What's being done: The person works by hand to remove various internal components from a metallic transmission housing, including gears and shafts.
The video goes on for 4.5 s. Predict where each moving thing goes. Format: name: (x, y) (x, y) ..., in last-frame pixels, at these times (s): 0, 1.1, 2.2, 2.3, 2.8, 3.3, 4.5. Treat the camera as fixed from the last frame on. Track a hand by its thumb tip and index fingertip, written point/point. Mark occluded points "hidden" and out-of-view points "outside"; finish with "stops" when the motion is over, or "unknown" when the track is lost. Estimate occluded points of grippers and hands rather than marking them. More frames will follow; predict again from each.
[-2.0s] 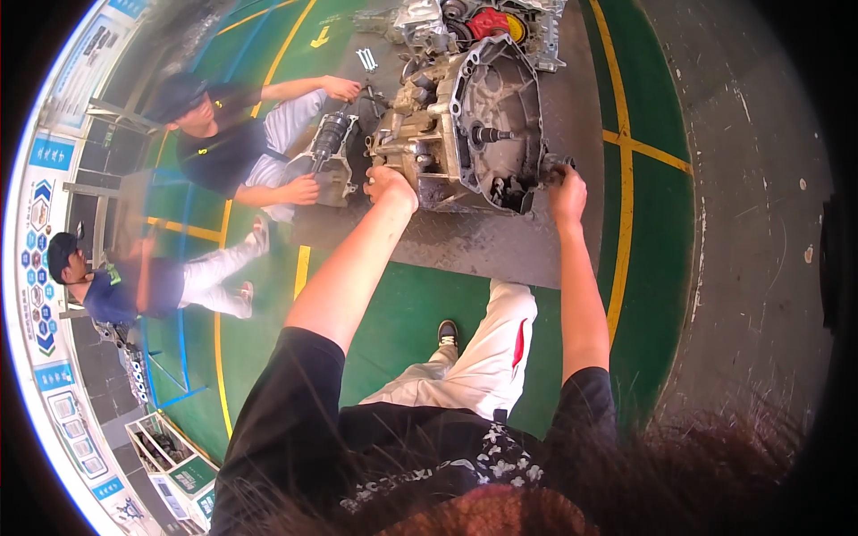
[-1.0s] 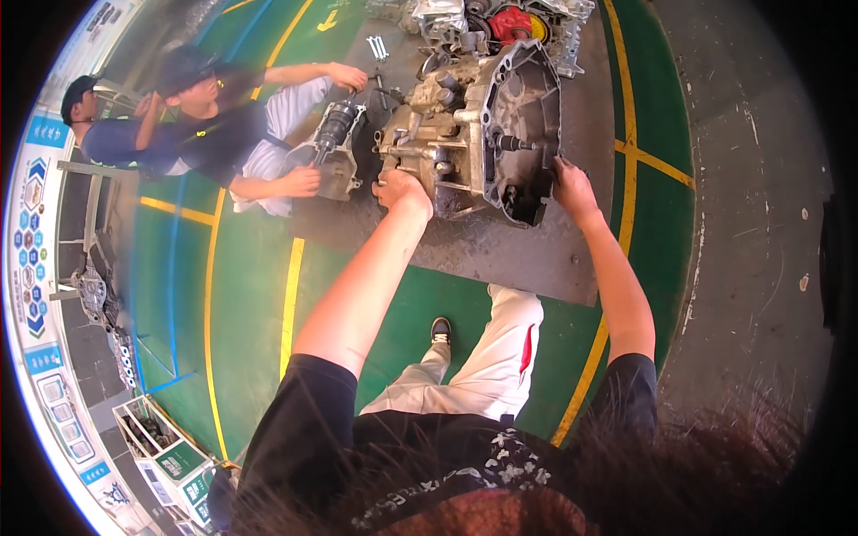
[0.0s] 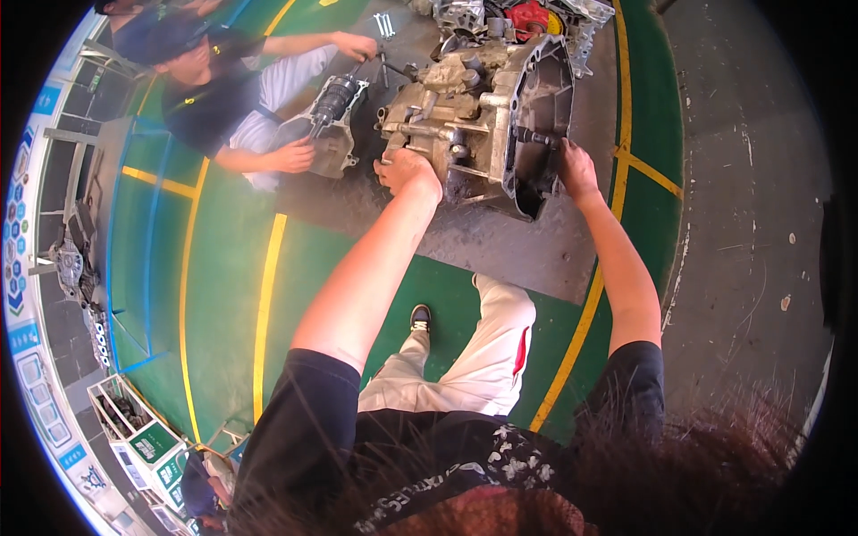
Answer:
right hand: (565, 160)/(562, 140) (564, 163)/(560, 153) (547, 152)/(544, 148) (550, 150)/(546, 147) (540, 152)/(537, 148) (537, 156)/(535, 152) (553, 149)/(552, 147)

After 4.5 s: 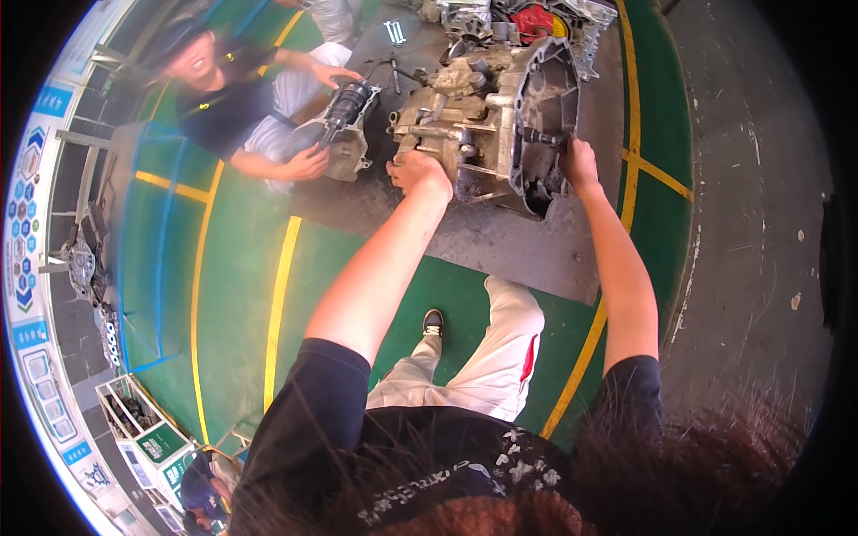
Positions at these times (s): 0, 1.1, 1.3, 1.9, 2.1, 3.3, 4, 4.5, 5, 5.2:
left hand: (395, 160)/(393, 165) (393, 160)/(392, 165) (393, 160)/(391, 164) (393, 161)/(391, 165) (393, 161)/(392, 165) (377, 159)/(379, 163) (511, 116)/(495, 84) (512, 115)/(492, 85) (512, 117)/(491, 90) unknown
right hand: (561, 150)/(560, 149) (532, 167)/(535, 166) (541, 152)/(542, 152) (537, 162)/(540, 162) (536, 156)/(539, 156) (559, 389)/(557, 394) (569, 219)/(561, 223) (550, 148)/(546, 142) stops

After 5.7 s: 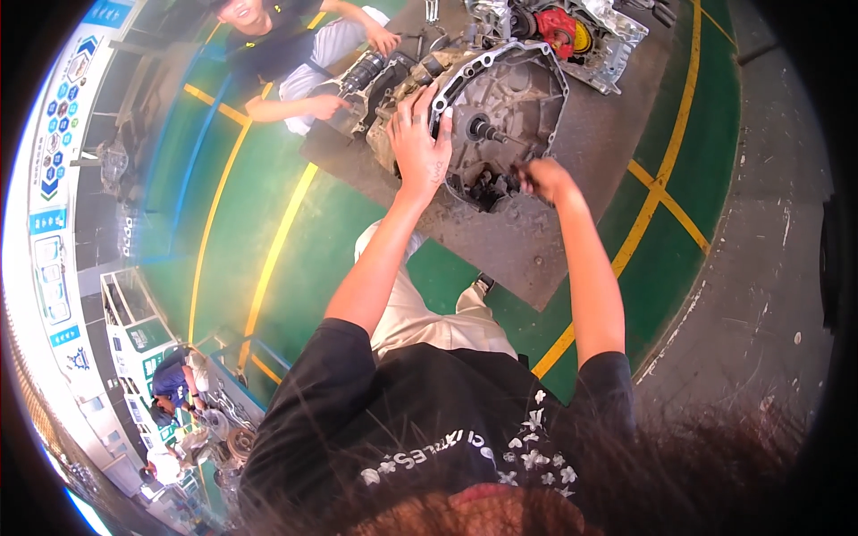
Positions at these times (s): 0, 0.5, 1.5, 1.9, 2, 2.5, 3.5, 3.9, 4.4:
thin metal wire ring: hidden hidden hidden hidden hidden hidden hidden (550, 227) (526, 216)
right hand: (521, 163)/(519, 170) (563, 210)/(556, 206) (573, 177)/(577, 173) (583, 158)/(583, 158) (587, 175)/(585, 176) (556, 182)/(557, 174) (542, 206)/(545, 199) (548, 225)/(552, 221) (517, 214)/(527, 217)

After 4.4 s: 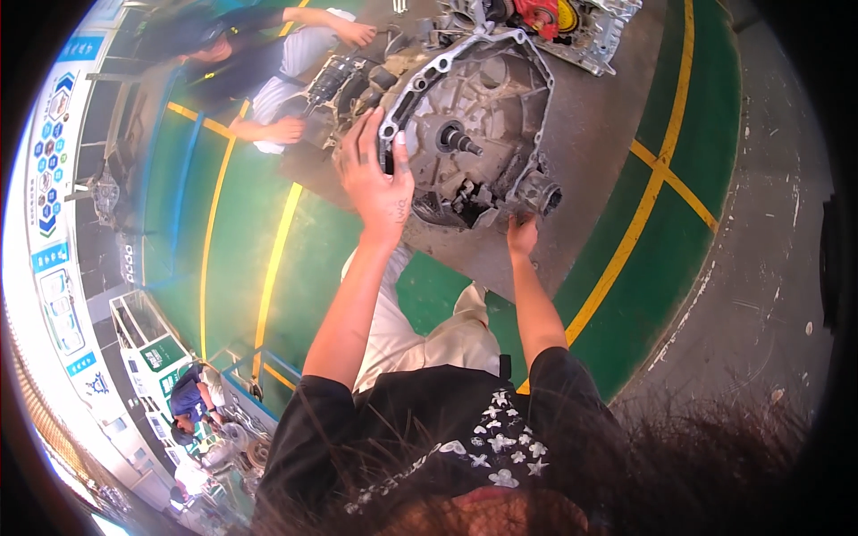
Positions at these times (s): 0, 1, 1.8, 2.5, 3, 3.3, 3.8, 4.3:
thin metal wire ring: (520, 216) (518, 306) (529, 310) (512, 317) (525, 328) (556, 314) (538, 309) (519, 302)
left hand: (399, 136)/(377, 113) (512, 285)/(518, 267) (522, 299)/(521, 282) (511, 291)/(515, 287) (519, 299)/(525, 302) (501, 325)/(531, 292) (504, 356)/(524, 355) (502, 332)/(517, 301)
right hand: (510, 214)/(522, 216) (526, 291)/(522, 285) (544, 299)/(539, 289) (515, 325)/(519, 318) (520, 336)/(523, 333) (582, 314)/(574, 309) (563, 293)/(558, 293) (527, 294)/(520, 291)

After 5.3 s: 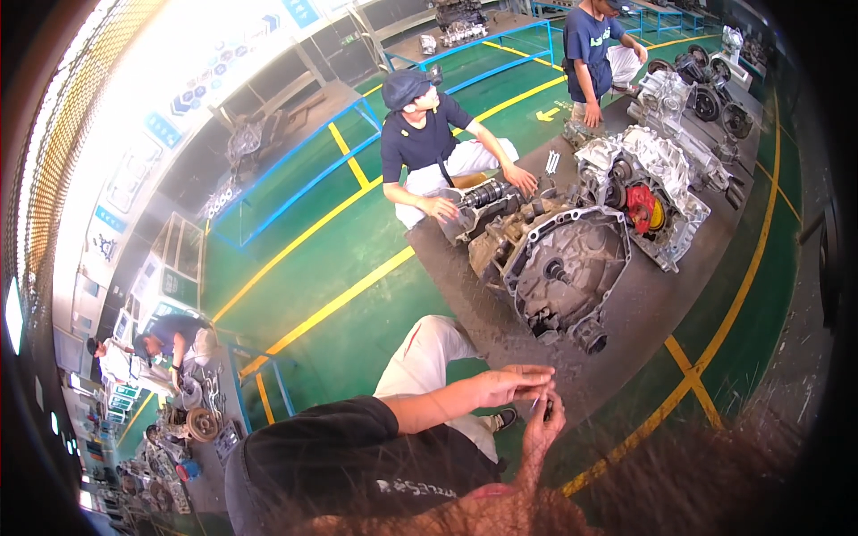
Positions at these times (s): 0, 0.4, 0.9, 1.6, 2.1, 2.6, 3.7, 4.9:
thin metal wire ring: (539, 399) (557, 409) (574, 432) (586, 360) hidden hidden hidden hidden
left hand: (542, 373)/(552, 371) (539, 369)/(547, 374) (537, 422)/(528, 424) (558, 236)/(566, 204) (565, 237)/(581, 210) (551, 234)/(565, 203) stops
right hand: (544, 397)/(543, 394) (571, 407)/(566, 408) (590, 442)/(585, 440) (590, 359)/(586, 352) (575, 302)/(575, 303) (574, 293)/(573, 296) stops

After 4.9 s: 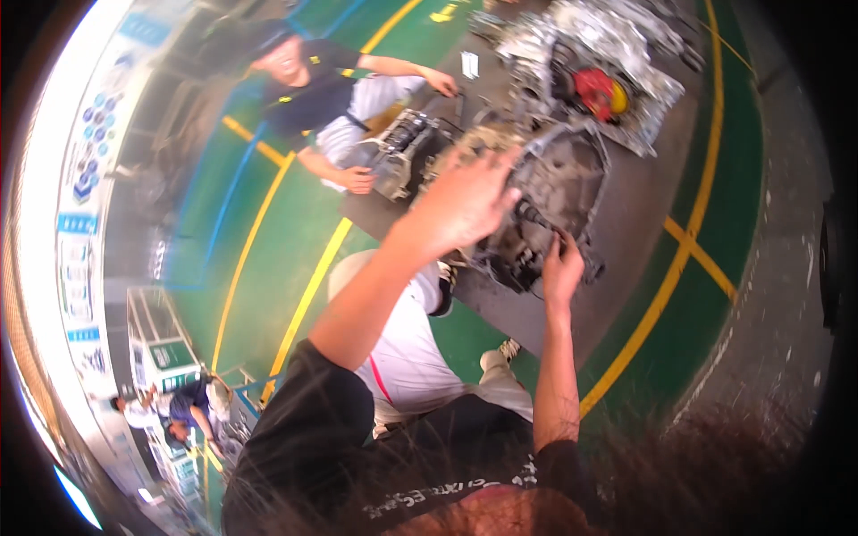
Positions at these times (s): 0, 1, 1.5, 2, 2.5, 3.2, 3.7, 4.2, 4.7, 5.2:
left hand: (513, 193)/(515, 149) (517, 189)/(517, 143) (520, 194)/(518, 147) (517, 192)/(515, 146) (516, 187)/(514, 141) (512, 190)/(516, 142) (514, 191)/(515, 145) (515, 194)/(516, 149) (314, 111)/(327, 92) (463, 128)/(457, 108)
right hand: (559, 235)/(560, 229) (557, 226)/(559, 230) (565, 236)/(559, 248) (567, 245)/(556, 240) (568, 241)/(560, 230) (559, 236)/(552, 230) (555, 233)/(546, 253) (556, 228)/(560, 251) stops

